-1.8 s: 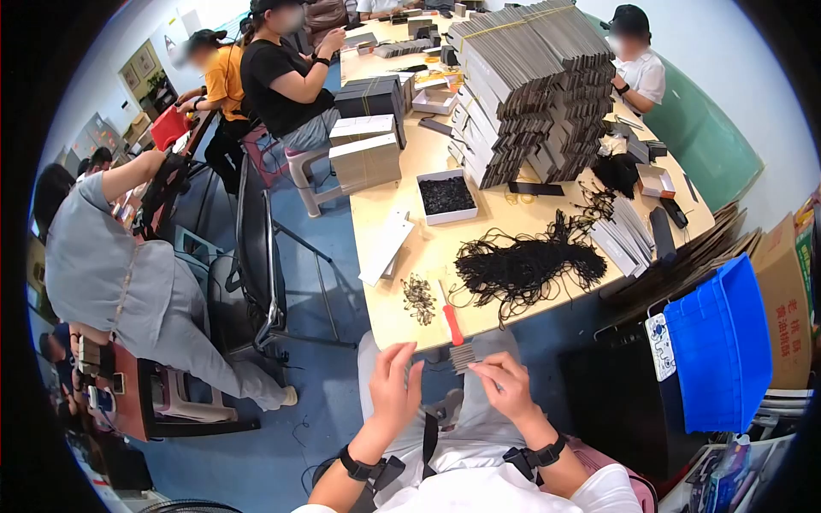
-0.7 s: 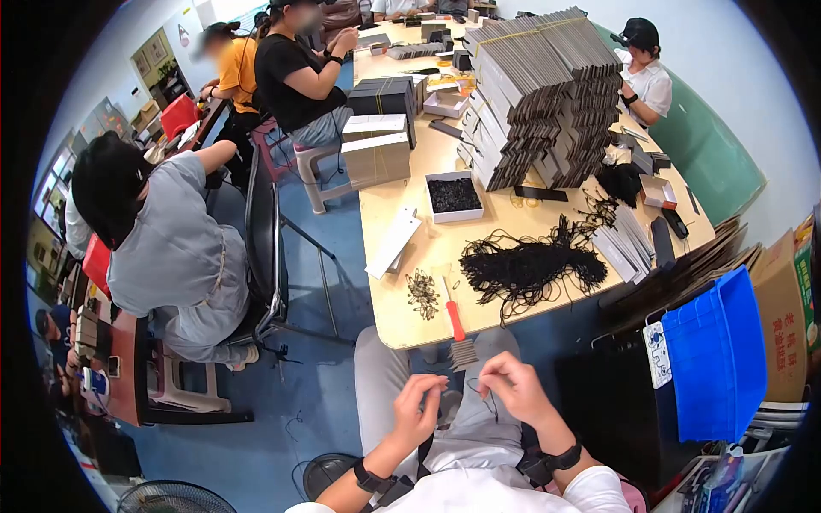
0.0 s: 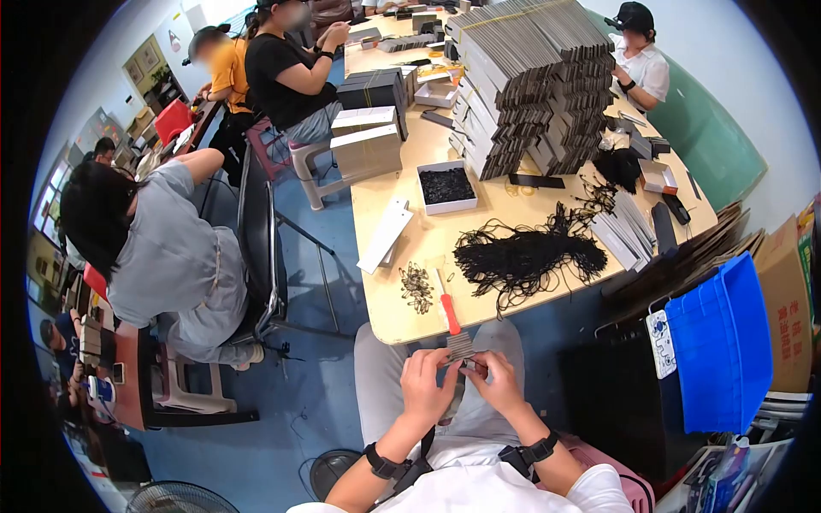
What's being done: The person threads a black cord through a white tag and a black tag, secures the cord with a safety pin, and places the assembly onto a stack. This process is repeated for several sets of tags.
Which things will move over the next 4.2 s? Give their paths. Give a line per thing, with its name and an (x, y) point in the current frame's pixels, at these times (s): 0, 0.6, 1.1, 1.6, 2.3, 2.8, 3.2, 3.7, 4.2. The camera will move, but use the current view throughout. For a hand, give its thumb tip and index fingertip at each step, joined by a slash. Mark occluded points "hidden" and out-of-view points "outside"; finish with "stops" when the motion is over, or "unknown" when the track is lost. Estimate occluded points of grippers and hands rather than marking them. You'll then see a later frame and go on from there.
black cord: (470, 363) (481, 366) (484, 368) (487, 372) (483, 368) (481, 369) (481, 373) (483, 376) (494, 387)
white paper tag: hidden hidden hidden hidden hidden hidden hidden (469, 383) (461, 405)
left hand: (456, 364)/(448, 350) (452, 365)/(452, 357) (451, 370)/(463, 357) (451, 370)/(463, 361) (448, 372)/(465, 361) (453, 373)/(465, 360) (458, 373)/(461, 369) (461, 370)/(461, 368) (456, 388)/(454, 387)
right hand: (466, 372)/(473, 362) (488, 373)/(486, 369) (497, 375)/(487, 368) (497, 382)/(486, 382) (501, 374)/(491, 375) (497, 375)/(488, 377) (496, 377)/(489, 378) (495, 383)/(490, 382) (517, 386)/(518, 387)

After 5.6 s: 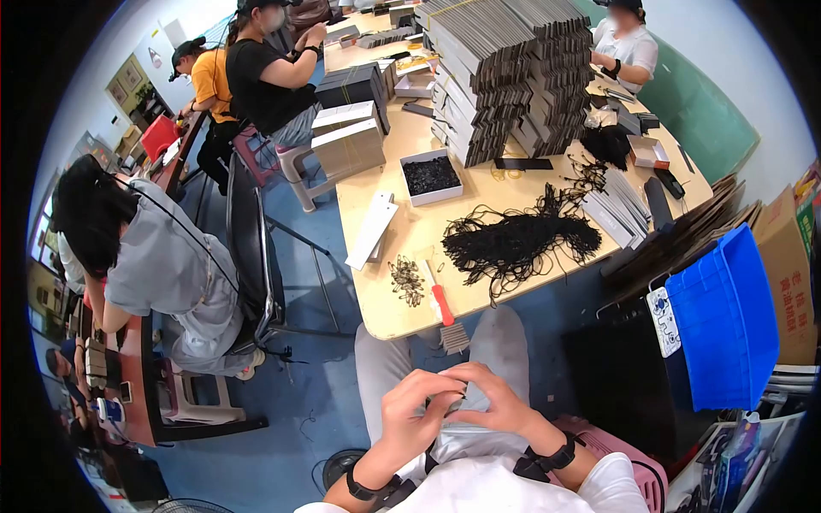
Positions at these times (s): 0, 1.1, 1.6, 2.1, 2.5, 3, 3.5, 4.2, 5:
black cord: (462, 391) (450, 304) (454, 301) (570, 189) (573, 187) hidden hidden hidden hidden
white paper tag: (449, 409) (531, 318) (539, 310) (602, 213) (603, 215) (599, 222) stops
black cord: hidden hidden hidden hidden hidden hidden hidden (456, 278) (412, 303)
left hand: (453, 393)/(457, 387) (397, 290)/(393, 285) (405, 291)/(400, 285) (394, 318)/(394, 294) (383, 331)/(379, 318) (393, 317)/(392, 308) (384, 300)/(379, 293) (387, 292)/(379, 294) (390, 296)/(383, 300)
right hand: (449, 414)/(445, 375) (549, 324)/(546, 314) (556, 317)/(552, 309) (610, 228)/(616, 224) (614, 225)/(621, 219) (490, 271)/(492, 264) (462, 281)/(465, 280) (458, 270)/(461, 268) (404, 291)/(405, 286)

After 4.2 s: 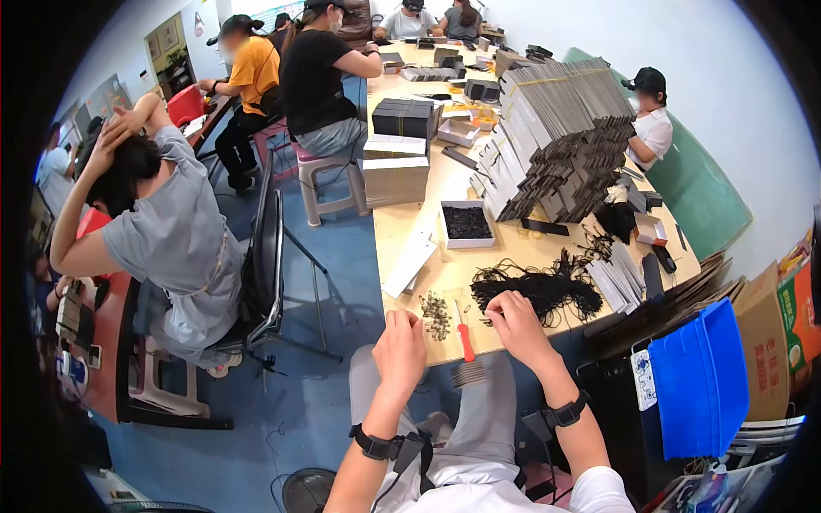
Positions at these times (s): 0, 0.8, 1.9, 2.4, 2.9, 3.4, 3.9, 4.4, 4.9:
black cord: (488, 321) (460, 336) (455, 408) (411, 372) (473, 398) (468, 425) (467, 430) (465, 415) (471, 414)
small safety pin: hidden (423, 325) (452, 381) (409, 364) (463, 392) (461, 406) (467, 416) hidden hidden
left hand: (419, 323)/(411, 324) (423, 327)/(415, 330) (447, 382)/(443, 380) (409, 367)/(408, 366) (463, 398)/(469, 396) (458, 411)/(460, 410) (463, 424)/(470, 423) (461, 409)/(465, 404) (467, 412)/(471, 407)
right hand: (490, 313)/(493, 312) (454, 325)/(457, 321) (456, 377)/(458, 371) (555, 360)/(541, 358) (477, 405)/(476, 401) (485, 438)/(480, 431) (477, 414)/(476, 409) (468, 406)/(473, 402) (474, 407)/(479, 399)

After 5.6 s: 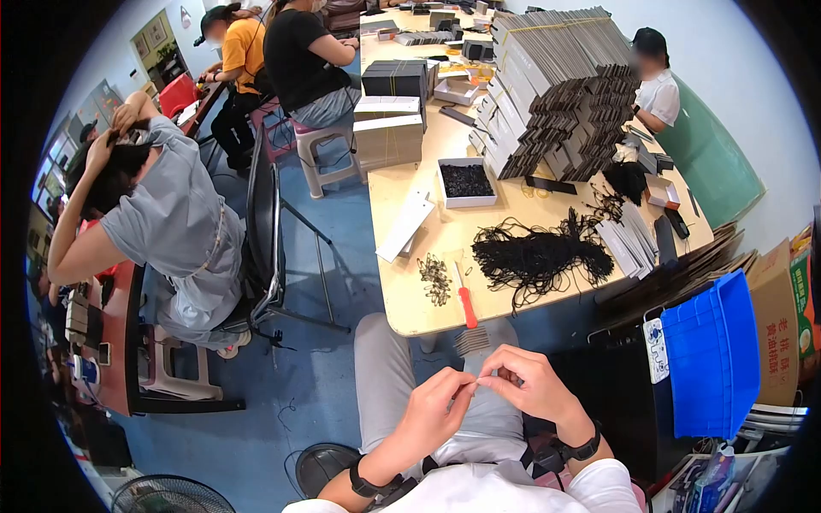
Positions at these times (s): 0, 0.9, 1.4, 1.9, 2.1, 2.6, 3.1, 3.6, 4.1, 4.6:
black cord: (485, 380) (478, 382) (461, 390) (464, 400) (462, 400) (462, 399) (455, 386) stops
left hand: (472, 389)/(475, 383) (463, 377)/(463, 385) (473, 389)/(471, 380) (470, 400)/(474, 398) (466, 401)/(471, 400) (461, 402)/(464, 401) (462, 389)/(465, 386) (463, 387)/(465, 383) stops
right hand: (481, 384)/(487, 374) (494, 375)/(492, 372) (483, 382)/(484, 378) (483, 391)/(482, 391) (479, 394)/(479, 392) (472, 398)/(482, 388) (485, 390)/(481, 380) (477, 387)/(479, 381) (480, 389)/(479, 382) (480, 382)/(482, 376)

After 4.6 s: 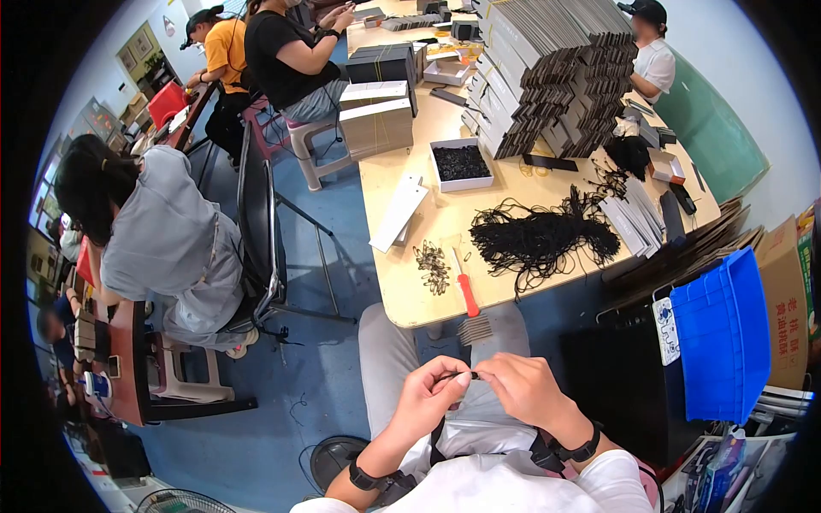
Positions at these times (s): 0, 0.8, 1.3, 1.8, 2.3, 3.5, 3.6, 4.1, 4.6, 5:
black cord: (459, 376) (462, 376) (463, 376) (463, 376) (466, 375) (466, 376) (466, 376) (467, 382) (469, 388) (468, 390)
left hand: (468, 376)/(469, 372) (468, 373)/(470, 373) (469, 376)/(471, 376) (473, 377)/(474, 375) (475, 373)/(475, 371) (475, 373)/(475, 372) (474, 373)/(475, 371) (476, 381)/(475, 377) (477, 389)/(478, 384) (476, 388)/(479, 385)
right hand: (482, 375)/(484, 369) (483, 377)/(484, 368) (491, 375)/(486, 368) (492, 378)/(487, 369) (491, 373)/(493, 367) (488, 375)/(489, 369) (488, 374)/(489, 368) (492, 380)/(494, 375) (496, 385)/(497, 380) (493, 389)/(495, 382)

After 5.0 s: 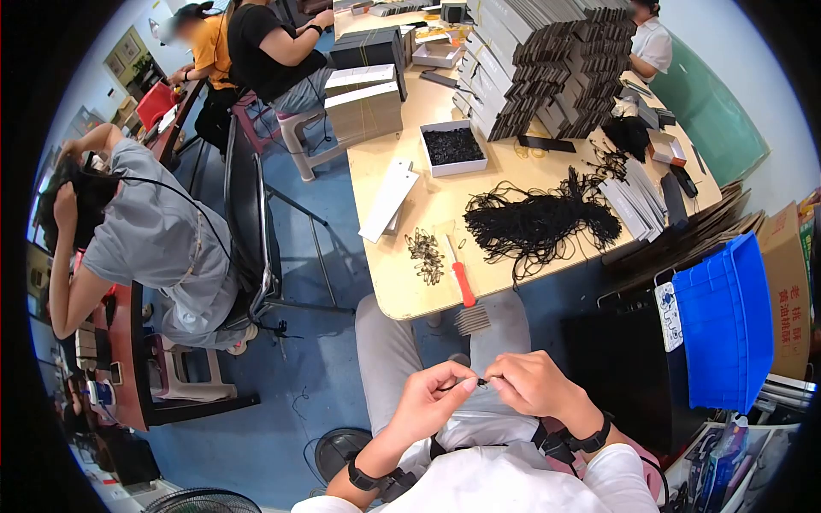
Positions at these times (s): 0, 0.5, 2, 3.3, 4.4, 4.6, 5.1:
black cord: (466, 385) (471, 387) (481, 389) (489, 384) (519, 377) stops
left hand: (474, 382)/(477, 380) (477, 387)/(482, 385) (440, 380)/(447, 376) (441, 382)/(445, 366) (511, 378)/(515, 373) (508, 378)/(511, 375) (500, 380)/(509, 376)
right hand: (492, 383)/(494, 376) (498, 383)/(498, 380) (506, 388)/(517, 381) (519, 388)/(513, 374) (520, 385)/(533, 373) (517, 387)/(533, 375) (529, 379)/(529, 372)

